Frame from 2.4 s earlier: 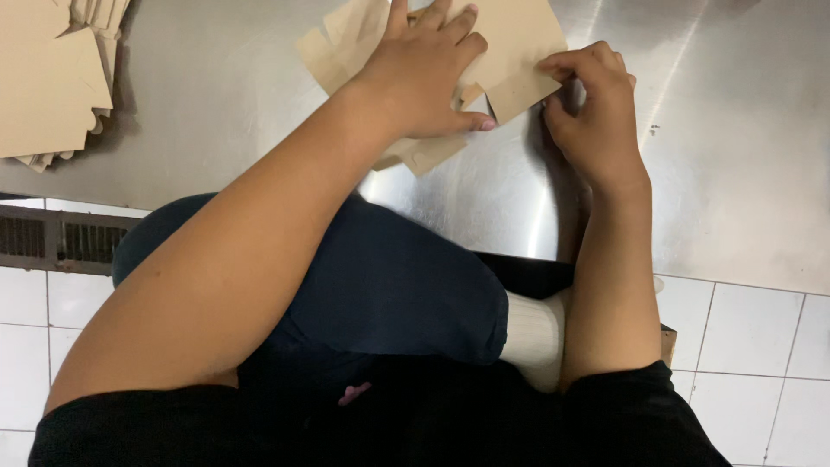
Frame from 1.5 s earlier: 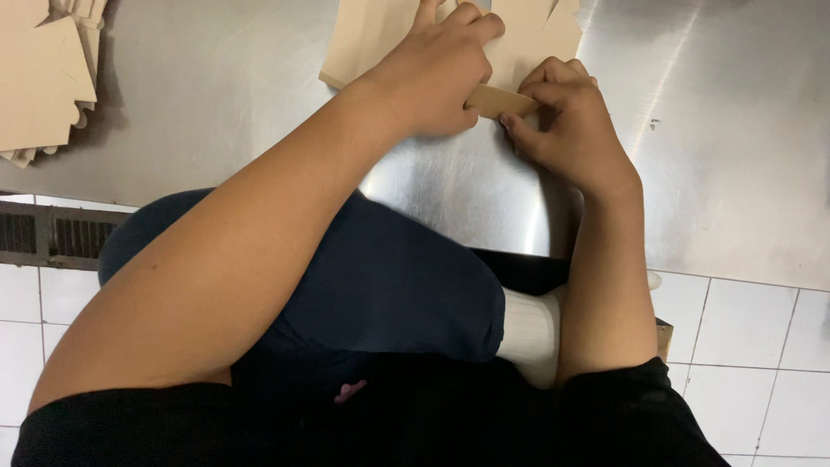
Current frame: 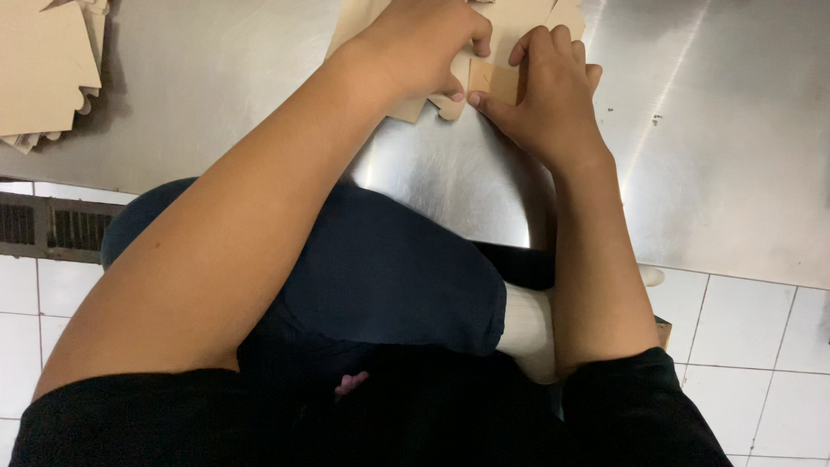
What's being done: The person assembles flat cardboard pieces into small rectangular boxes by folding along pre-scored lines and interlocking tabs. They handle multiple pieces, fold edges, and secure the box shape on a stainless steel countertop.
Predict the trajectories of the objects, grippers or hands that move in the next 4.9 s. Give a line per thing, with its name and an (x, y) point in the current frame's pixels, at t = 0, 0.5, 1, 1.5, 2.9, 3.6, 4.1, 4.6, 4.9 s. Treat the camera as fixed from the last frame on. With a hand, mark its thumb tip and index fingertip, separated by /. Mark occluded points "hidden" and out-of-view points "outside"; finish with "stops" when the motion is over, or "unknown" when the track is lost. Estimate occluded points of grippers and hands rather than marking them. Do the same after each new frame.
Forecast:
brown cardboard box blank: (473, 45) (479, 50) (479, 53) (476, 70) (464, 79) (469, 78) (470, 78) (473, 82) (453, 69)
left hand: (459, 102)/(478, 53) (457, 103)/(477, 58) (445, 118)/(476, 65) (442, 139)/(494, 30) (436, 139)/(486, 33) (440, 140)/(482, 37) (440, 141)/(484, 35) (442, 141)/(484, 40) (426, 118)/(482, 57)
right hand: (471, 98)/(518, 67) (520, 115)/(521, 91) (569, 61)/(578, 52) (552, 65)/(575, 23) (537, 58)/(566, 30) (509, 42)/(555, 30) (545, 58)/(586, 45) (553, 66)/(585, 46) (577, 56)/(581, 38)

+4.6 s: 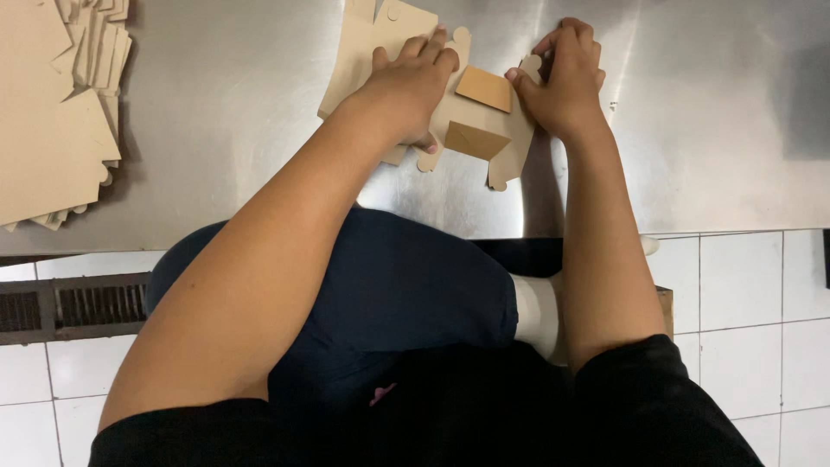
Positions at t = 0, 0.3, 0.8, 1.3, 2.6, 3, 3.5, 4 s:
brown cardboard box blank: (447, 101) (429, 93) (442, 70) (454, 66) (444, 92) (445, 90) (448, 84) (430, 84)
left hand: (429, 157)/(450, 64) (412, 139)/(452, 79) (451, 125)/(464, 144) (358, 74)/(383, 83) (403, 200)/(388, 148) (403, 202)/(394, 135) (401, 126)/(379, 118) (420, 152)/(399, 137)
right hand: (514, 76)/(539, 55) (533, 65)/(534, 49) (529, 72)/(544, 90) (518, 113)/(507, 109) (486, 193)/(470, 162) (479, 167)/(478, 169) (497, 136)/(496, 141) (503, 91)/(502, 89)

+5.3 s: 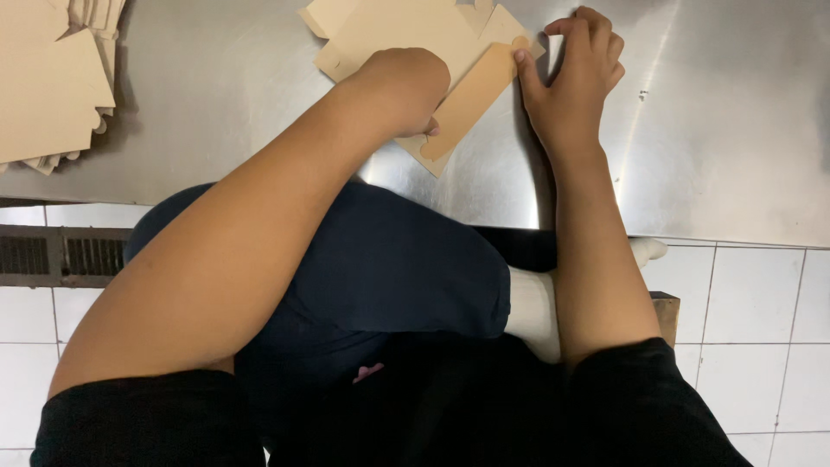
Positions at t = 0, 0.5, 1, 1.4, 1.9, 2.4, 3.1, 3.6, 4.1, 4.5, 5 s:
brown cardboard box blank: (447, 52) (448, 33) (484, 38) (493, 36) (497, 29) (489, 38) (494, 41) (497, 25) (494, 29) stops
left hand: (432, 134)/(413, 115) (346, 82)/(367, 75) (387, 42)/(384, 38) (379, 49)/(401, 45) (412, 35)/(416, 34) (416, 21)/(424, 38) (424, 12)/(427, 19) (437, 31)/(441, 25) (449, 19)/(460, 20) (445, 44)/(450, 28) (448, 26)/(434, 38)
right hand: (520, 55)/(548, 33) (495, 87)/(507, 87) (452, 137)/(451, 132) (447, 141)/(444, 133) (507, 105)/(499, 79) (498, 116)/(493, 85) (518, 92)/(523, 68) (524, 75)/(533, 103) (555, 50)/(554, 95) (528, 69)/(536, 99) (540, 59)/(544, 104)

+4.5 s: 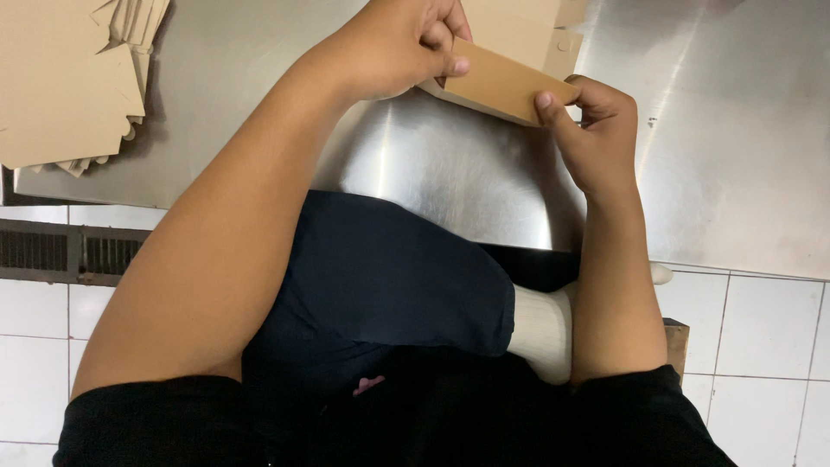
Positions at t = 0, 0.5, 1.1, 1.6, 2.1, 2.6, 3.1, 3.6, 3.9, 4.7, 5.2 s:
left hand: (462, 67)/(467, 52) (465, 49)/(452, 60) (463, 78)/(441, 77) (455, 84)/(455, 62) (461, 83)/(467, 39) (468, 80)/(469, 47) (473, 78)/(475, 63) (485, 78)/(486, 59) (487, 41)/(446, 47) (480, 29)/(460, 49) (482, 51)/(450, 57)
right hand: (541, 92)/(548, 121) (553, 83)/(556, 126) (565, 77)/(587, 124) (548, 86)/(546, 121) (535, 97)/(552, 118) (541, 92)/(554, 112) (543, 89)/(557, 110) (551, 85)/(564, 111) (549, 86)/(562, 116) (571, 77)/(579, 123) (544, 91)/(551, 100)

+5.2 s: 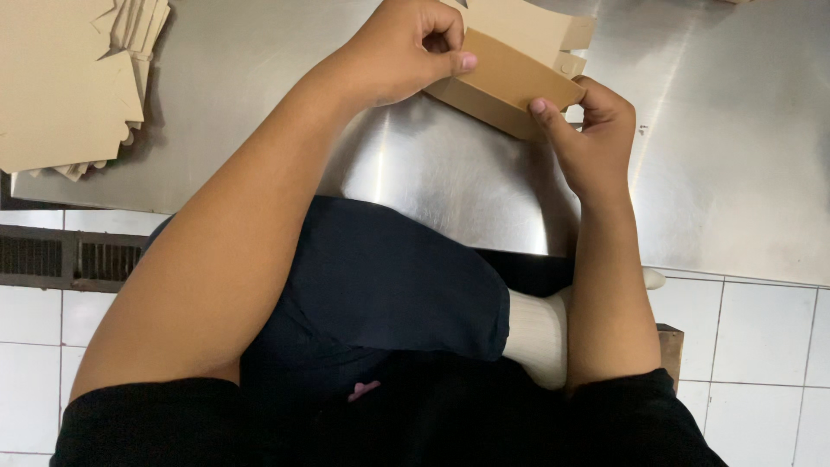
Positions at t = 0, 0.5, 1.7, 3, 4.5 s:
brown cardboard box blank: (508, 65) (504, 71) (480, 64) (495, 59) (496, 20)
left hand: (475, 60)/(445, 65) (482, 74)/(434, 78) (394, 80)/(395, 80) (449, 102)/(459, 121) (487, 88)/(488, 91)
right hand: (536, 99)/(544, 108) (564, 85)/(579, 132) (509, 122)/(529, 137) (507, 108)/(500, 92) (486, 115)/(491, 125)

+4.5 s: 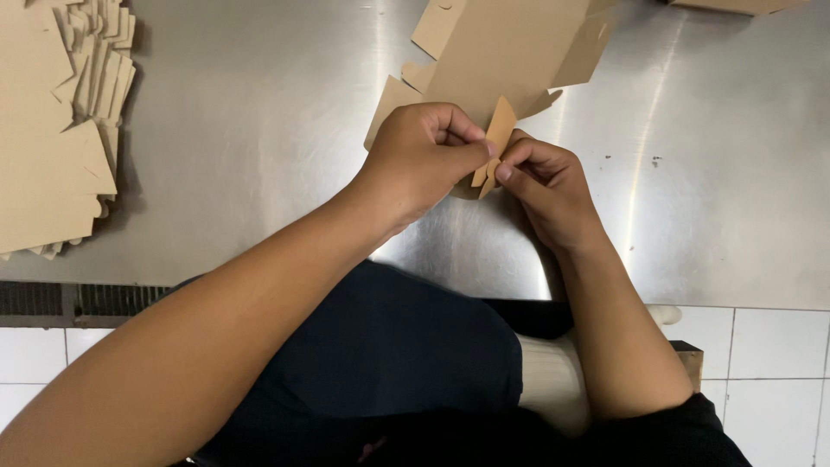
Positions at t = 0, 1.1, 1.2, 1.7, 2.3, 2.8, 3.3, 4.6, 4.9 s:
brown cardboard box blank: (493, 71) (485, 75) (482, 72) (477, 72) (439, 75) (424, 85) (401, 146) (408, 130) (402, 121)
left hand: (487, 148)/(488, 150) (481, 163)/(487, 164) (482, 156)/(484, 158) (497, 148)/(485, 147) (499, 131)/(480, 149) (506, 134)/(487, 155) (493, 149)/(518, 76) (492, 136)/(458, 96) (455, 201)/(455, 174)
right hand: (487, 169)/(494, 179) (493, 154)/(496, 160) (496, 153)/(497, 156) (510, 148)/(513, 148) (507, 152)/(514, 157) (492, 160)/(507, 157) (521, 140)/(538, 139) (498, 177)/(491, 166) (487, 168)/(494, 157)

